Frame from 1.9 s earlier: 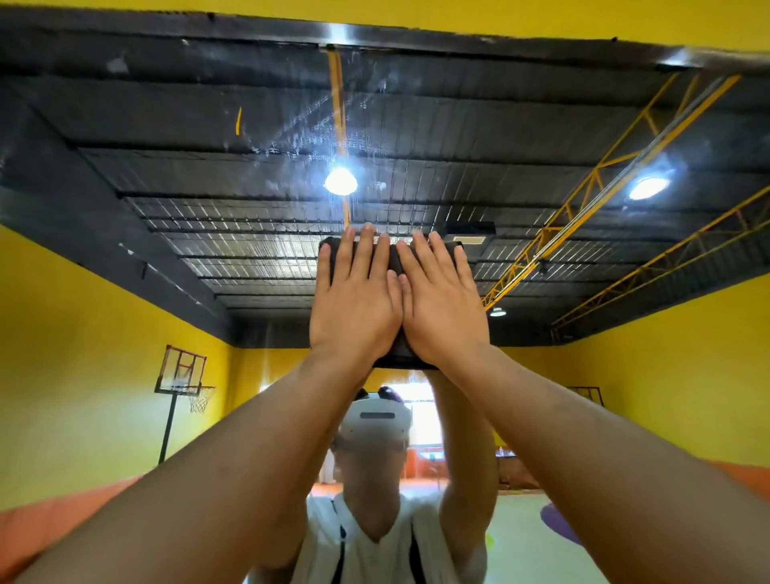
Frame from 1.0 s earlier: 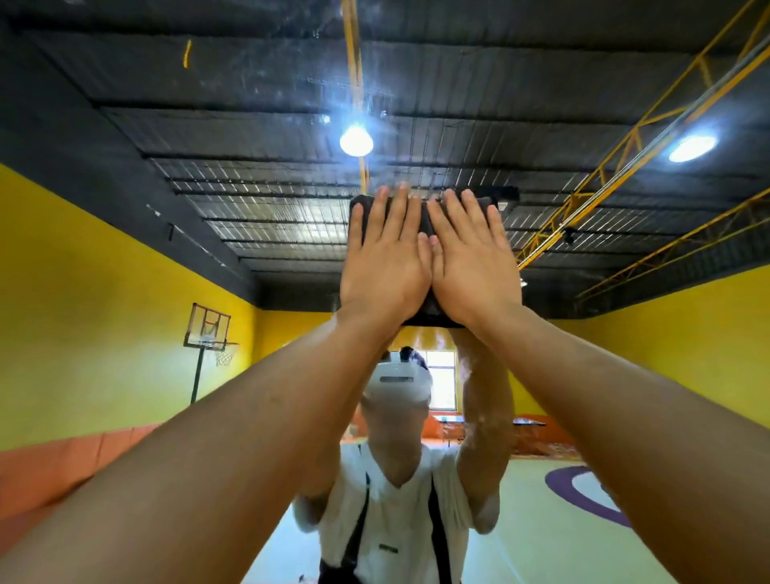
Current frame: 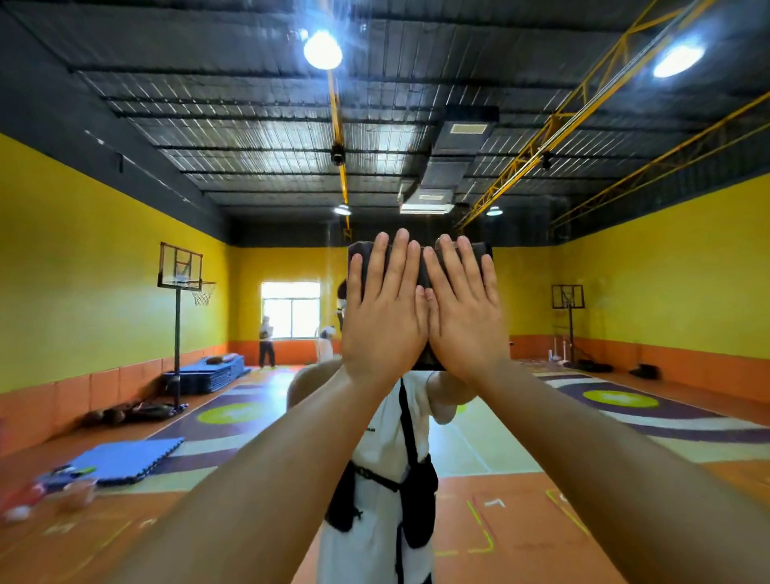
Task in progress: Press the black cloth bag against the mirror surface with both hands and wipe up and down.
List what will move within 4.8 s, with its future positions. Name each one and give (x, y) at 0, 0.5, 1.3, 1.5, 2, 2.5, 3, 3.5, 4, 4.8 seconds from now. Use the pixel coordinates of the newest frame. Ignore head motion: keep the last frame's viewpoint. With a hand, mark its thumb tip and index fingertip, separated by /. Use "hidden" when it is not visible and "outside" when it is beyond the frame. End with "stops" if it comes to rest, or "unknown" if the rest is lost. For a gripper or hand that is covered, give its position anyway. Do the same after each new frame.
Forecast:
black cloth bag: (422, 301) (427, 350) (431, 471) (429, 513) outside outside outside outside outside (559, 562)
left hand: (417, 286)/(409, 240) (420, 340)/(408, 292) (424, 468)/(418, 420) (420, 513)/(413, 460) outside outside outside outside outside (560, 566)/(539, 504)
right hand: (430, 289)/(436, 246) (434, 338)/(439, 296) (440, 463)/(440, 416) (438, 504)/(435, 455) outside/(435, 583) outside outside outside outside (583, 559)/(565, 511)

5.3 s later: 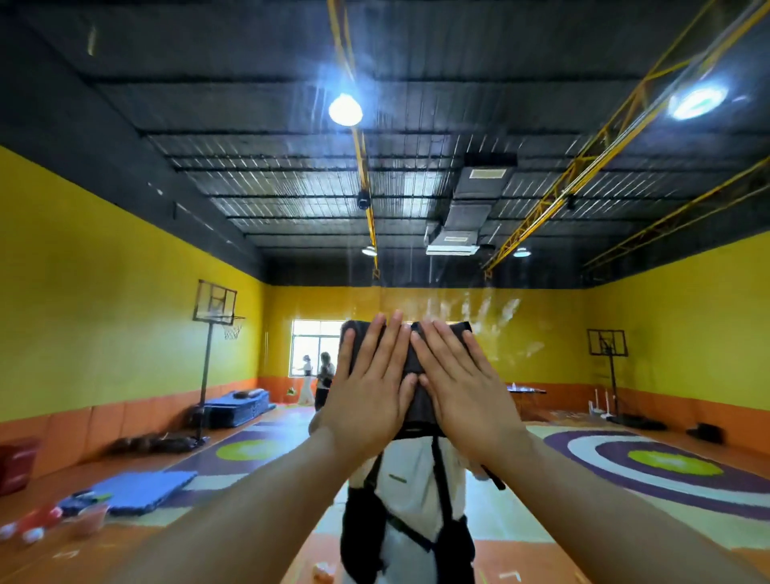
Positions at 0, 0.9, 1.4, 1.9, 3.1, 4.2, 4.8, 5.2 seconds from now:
black cloth bag: (411, 376) (408, 181) (409, 189) (473, 199) (488, 318) (499, 495) outside outside
left hand: (410, 372)/(400, 327) (394, 144)/(393, 118) (402, 168)/(398, 133) (474, 177)/(464, 143) (483, 306)/(478, 265) (490, 489)/(482, 438) outside outside
right hand: (427, 371)/(420, 330) (413, 145)/(419, 131) (412, 162)/(414, 132) (481, 171)/(479, 142) (496, 299)/(497, 262) (508, 479)/(505, 432) outside outside

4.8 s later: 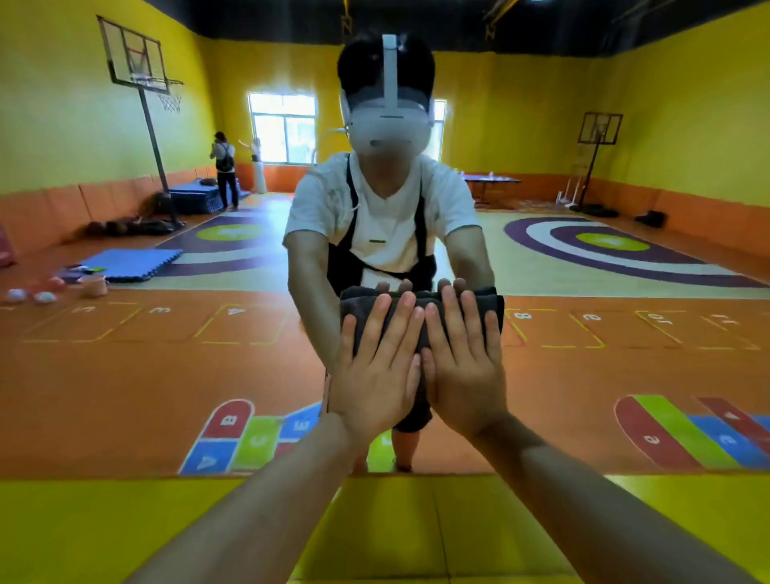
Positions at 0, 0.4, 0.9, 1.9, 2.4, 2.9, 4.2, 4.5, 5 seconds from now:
black cloth bag: (421, 346) (415, 428) (411, 514) (462, 556) (495, 472) (546, 275) outside outside outside
left hand: (415, 351)/(414, 303) (407, 436)/(409, 401) (404, 524)/(406, 497) (459, 571)/(458, 542) (493, 480)/(493, 444) (542, 279)/(542, 220) outside outside outside
right hand: (427, 342)/(433, 297) (415, 430)/(423, 391) (413, 514)/(418, 489) (472, 566)/(470, 543) (505, 473)/(504, 443) (566, 275)/(570, 224) outside outside outside

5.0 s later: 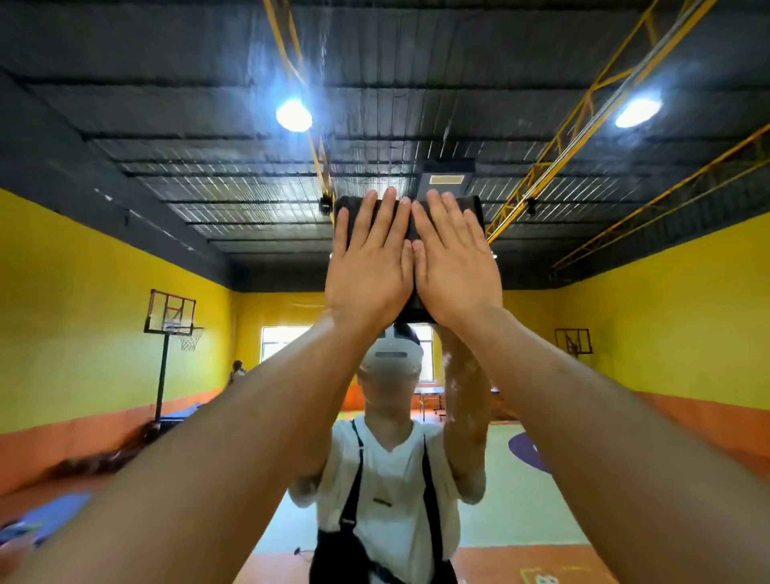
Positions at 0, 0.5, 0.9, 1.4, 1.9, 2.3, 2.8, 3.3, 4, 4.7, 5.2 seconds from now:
black cloth bag: (410, 256) (436, 335) (444, 394) (448, 488) outside outside outside outside outside outside outside
left hand: (405, 240)/(398, 199) (432, 329)/(424, 282) (438, 381)/(430, 331) (439, 481)/(432, 424) outside/(436, 546) outside outside outside outside outside outside/(569, 539)
right hand: (419, 239)/(422, 200) (445, 328)/(448, 284) (454, 378)/(457, 331) (456, 479)/(462, 423) outside/(465, 547) outside outside outside outside outside outside/(598, 549)

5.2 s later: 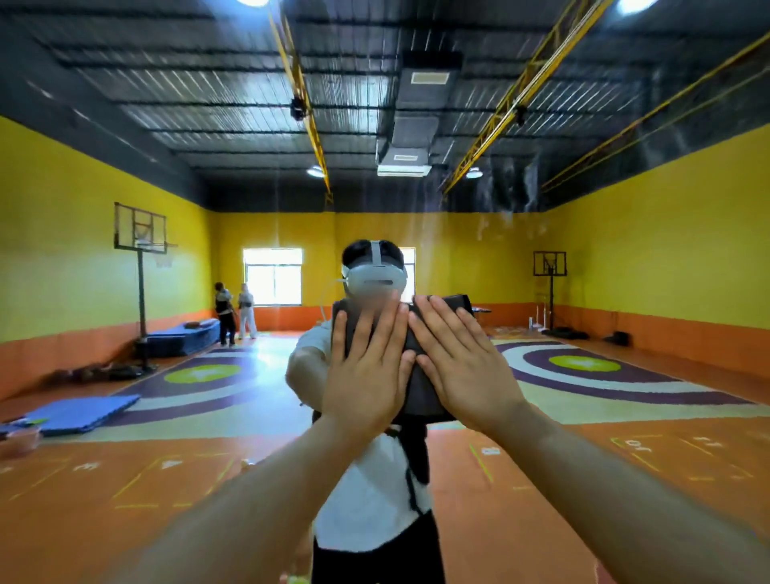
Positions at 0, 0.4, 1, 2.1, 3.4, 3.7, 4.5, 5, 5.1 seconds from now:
black cloth bag: (409, 356) (422, 180) (431, 1) (492, 43) (511, 237) (515, 292) (511, 450) outside outside
left hand: (404, 348)/(397, 304) (417, 166)/(410, 125) outside (492, 17)/outside (509, 234)/(502, 185) (511, 291)/(504, 247) (506, 454)/(500, 408) outside/(506, 562) outside
right hand: (424, 351)/(418, 309) (434, 169)/(430, 129) outside (504, 15)/outside (522, 230)/(524, 187) (523, 290)/(524, 247) (516, 448)/(517, 406) outside/(521, 560) outside

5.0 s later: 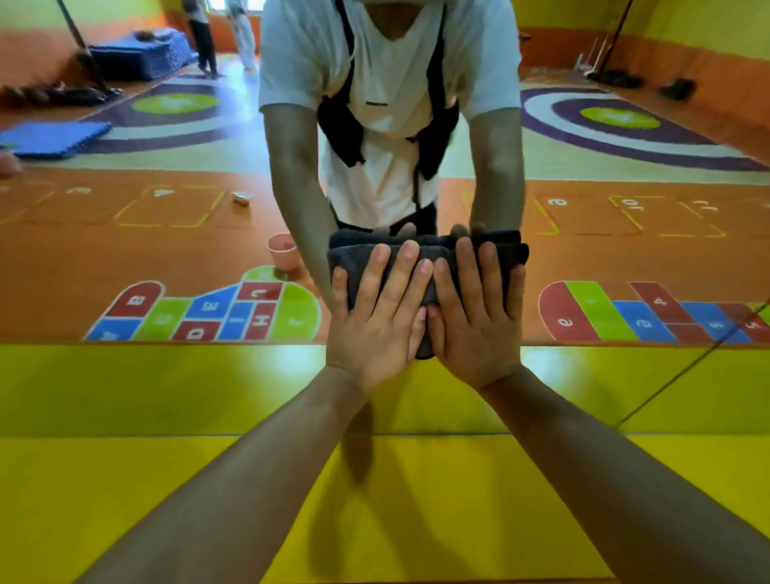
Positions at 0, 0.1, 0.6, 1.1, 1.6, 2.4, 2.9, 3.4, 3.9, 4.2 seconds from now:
black cloth bag: (427, 295) (423, 324) (408, 403) (427, 418) (489, 385) outside hidden hidden hidden hidden
left hand: (421, 306)/(420, 255) (416, 332)/(417, 290) (402, 412)/(398, 385) (424, 434)/(423, 406) (487, 404)/(487, 368) unknown
right hand: (429, 303)/(441, 255) (425, 331)/(437, 290) (408, 415)/(414, 382) (443, 424)/(438, 407) (516, 393)/(506, 373) unknown

